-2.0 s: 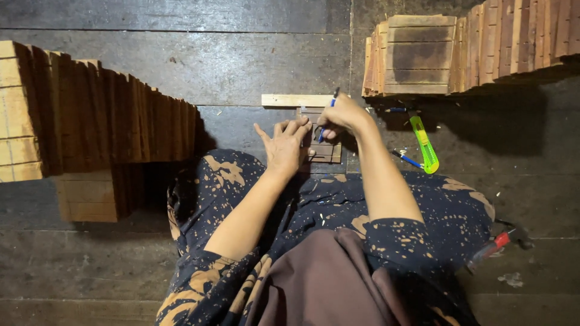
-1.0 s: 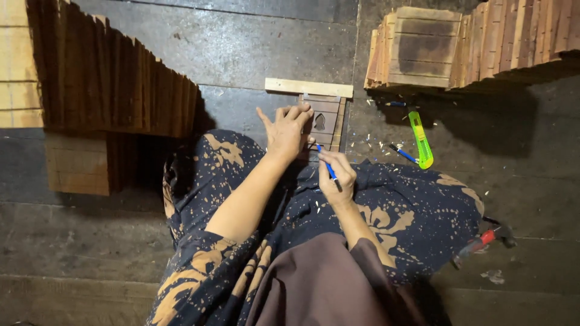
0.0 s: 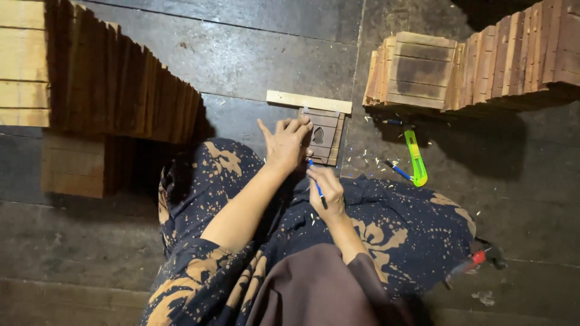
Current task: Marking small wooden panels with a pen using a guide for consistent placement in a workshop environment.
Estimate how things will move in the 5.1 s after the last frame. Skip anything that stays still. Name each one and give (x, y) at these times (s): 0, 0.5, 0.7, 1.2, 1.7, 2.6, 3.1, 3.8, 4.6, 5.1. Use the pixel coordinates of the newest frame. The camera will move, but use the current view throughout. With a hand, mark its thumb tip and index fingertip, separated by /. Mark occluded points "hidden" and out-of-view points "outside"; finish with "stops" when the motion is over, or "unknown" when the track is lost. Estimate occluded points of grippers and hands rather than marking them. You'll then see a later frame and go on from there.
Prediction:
blue pen: (318, 186) (326, 184) (322, 171) (342, 162) (350, 159) (362, 156) (366, 154) (420, 89) (335, 166) (331, 160)
brown template with cutout: (318, 136) (314, 138) (323, 138) (361, 142) (363, 137) (374, 142) (379, 138) (368, 149) stops
dark grooved wooden panel: (337, 139) (332, 142) (343, 135) (315, 127) (313, 137) (107, 139) (112, 131) (86, 158) stops
dark stained grooved wooden panel: (421, 72) (421, 72) (421, 72) (421, 72) (421, 72) (421, 72) (421, 72) (425, 70) (323, 142) (319, 137)
left hand: (303, 152)/(311, 128) (300, 152)/(306, 131) (309, 154)/(309, 122) (326, 145)/(302, 114) (328, 165)/(307, 123) (132, 162)/(78, 119) (134, 153)/(78, 113) (327, 186)/(328, 153) (317, 148)/(315, 137) (310, 161)/(300, 121)
right hand: (311, 176)/(306, 172) (329, 184)/(326, 175) (329, 176)/(324, 148) (352, 169)/(360, 152) (354, 164)/(362, 152) (367, 162)/(373, 146) (368, 161)/(377, 145) (386, 87)/(445, 67) (307, 165)/(342, 146) (323, 165)/(336, 143)

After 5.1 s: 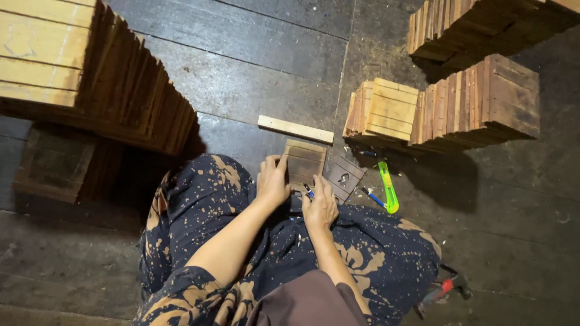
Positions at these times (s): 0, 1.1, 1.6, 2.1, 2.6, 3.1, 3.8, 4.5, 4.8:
blue pen: (309, 192) (354, 188) (307, 174) (312, 182) (315, 180) (315, 180) (314, 180) (326, 180) (336, 168)
brown template with cutout: (343, 179) (347, 176) (300, 168) (298, 165) (301, 159) stops
dark stained grooved wooden panel: (304, 166) (301, 164) (303, 146) (302, 142) (317, 154) (320, 154) (320, 155) (318, 157) (317, 159)
left hand: (290, 190)/(285, 153) (295, 193)/(293, 156) (287, 165)/(287, 150) (289, 168)/(286, 149) (291, 171)/(288, 148) (295, 174)/(289, 147) (297, 176)/(297, 152) stops
right hand: (302, 196)/(314, 177) (334, 186)/(359, 179) (289, 183)/(312, 164) (294, 191)/(314, 173) (299, 184)/(316, 171) (298, 185)/(315, 169) (297, 185)/(316, 171) (314, 177)/(323, 172) (330, 165)/(327, 160)

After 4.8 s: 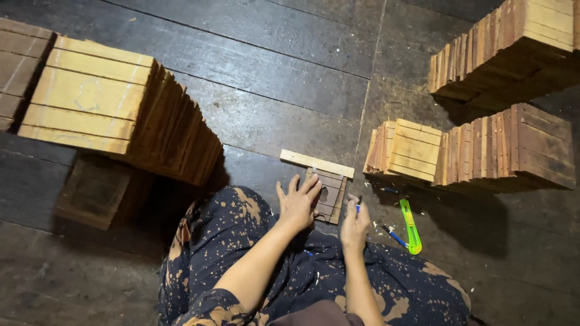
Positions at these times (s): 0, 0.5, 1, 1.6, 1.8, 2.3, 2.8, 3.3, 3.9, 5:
blue pen: (358, 206) (362, 208) (356, 203) (351, 195) (353, 194) (352, 230) (355, 202) (346, 222) (346, 232) (341, 240)
left hand: (315, 215)/(319, 185) (314, 214)/(317, 184) (313, 215)/(317, 186) (313, 215)/(316, 185) (315, 214)/(318, 185) (313, 215)/(318, 184) (312, 218)/(320, 190) (316, 204)/(322, 175) stops
right hand: (352, 202)/(349, 196) (361, 204)/(360, 203) (351, 197)/(355, 194) (346, 190)/(349, 188) (346, 189)/(350, 188) (346, 228)/(349, 226) (350, 196)/(352, 194) (340, 220)/(343, 212) (339, 228)/(342, 226) (333, 236)/(336, 230)

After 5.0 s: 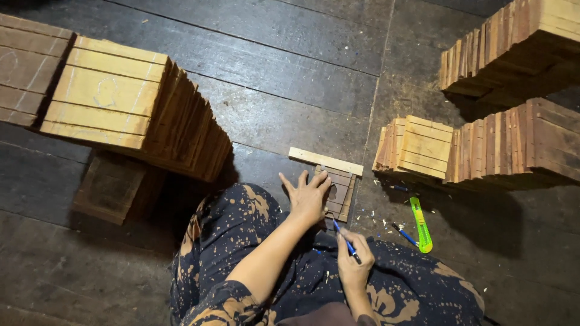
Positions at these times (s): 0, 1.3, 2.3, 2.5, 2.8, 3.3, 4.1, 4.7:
blue pen: (347, 242) hidden hidden (304, 261) (352, 235) (342, 187) (346, 168) (356, 197)
brown template with cutout: (333, 191) (335, 205) (335, 204) (334, 203) (330, 199) stops
dark stained grooved wooden panel: (349, 197) (345, 213) (345, 212) (348, 209) (346, 201) (338, 219) (339, 212) (340, 210)
left hand: (322, 203)/(329, 178) (326, 173)/(341, 144) (325, 172)/(339, 142) (326, 174)/(342, 140) (316, 199)/(322, 191) (317, 205)/(322, 185) (319, 200)/(321, 186) (321, 214)/(322, 188)
right hand: (339, 238)/(342, 232) (303, 203)/(312, 188) (312, 208)/(307, 201) (306, 248)/(306, 246) (345, 231)/(342, 228) (335, 185)/(338, 181) (341, 173)/(338, 169) (347, 194)/(348, 190)

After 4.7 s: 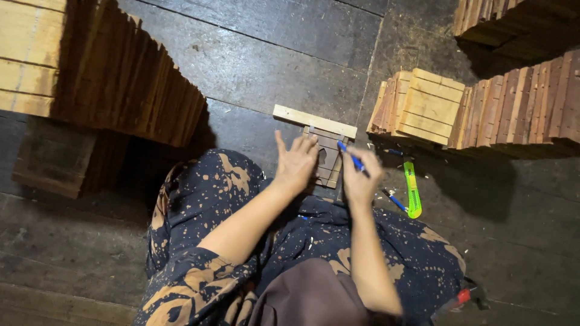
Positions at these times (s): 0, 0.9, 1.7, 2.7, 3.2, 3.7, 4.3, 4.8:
blue pen: (354, 159) (334, 176) (338, 172) (326, 167) (329, 163) (328, 168) (334, 152) (338, 139)
dark stained grooved wooden panel: (335, 171) (343, 154) (344, 151) (344, 159) (344, 163) (343, 167) (339, 174) (336, 179)
left hand: (315, 174)/(317, 146) (314, 176)/(316, 142) (309, 174)/(318, 141) (308, 172)/(318, 143) (310, 166)/(319, 143) (309, 162)/(320, 144) (313, 172)/(321, 142) (315, 173)/(320, 141)
right hand: (345, 155)/(346, 151) (325, 174)/(324, 170) (328, 170)/(329, 166) (322, 175)/(319, 168) (317, 171)/(317, 168) (311, 175)/(312, 176) (323, 157)/(327, 154) (332, 148)/(328, 151)

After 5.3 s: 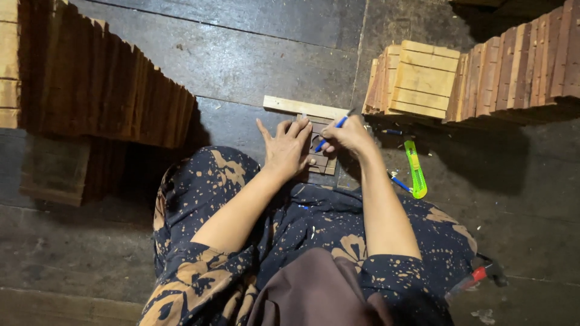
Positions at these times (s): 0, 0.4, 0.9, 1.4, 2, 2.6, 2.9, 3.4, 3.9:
blue pen: (334, 129) (350, 151) (334, 158) (332, 155) (321, 201) (310, 199) (303, 206) (312, 197) (331, 205)
dark stained grooved wooden panel: (331, 165) (332, 162) (339, 134) (337, 133) (333, 150) (334, 149) (331, 149) (334, 150) (336, 149)
left hand: (308, 160)/(308, 127) (308, 161)/(308, 127) (309, 160)/(309, 125) (306, 159)/(309, 126) (304, 156)/(308, 128) (304, 156)/(309, 127) (300, 150)/(309, 126) (304, 157)/(309, 127) (306, 158)/(309, 127)
right hand: (326, 134)/(326, 134) (337, 151)/(335, 148) (324, 149)/(322, 146) (320, 154)/(318, 150) (315, 192)/(310, 185) (304, 191)/(298, 185) (299, 196)/(294, 191) (308, 187)/(303, 182) (335, 188)/(333, 188)

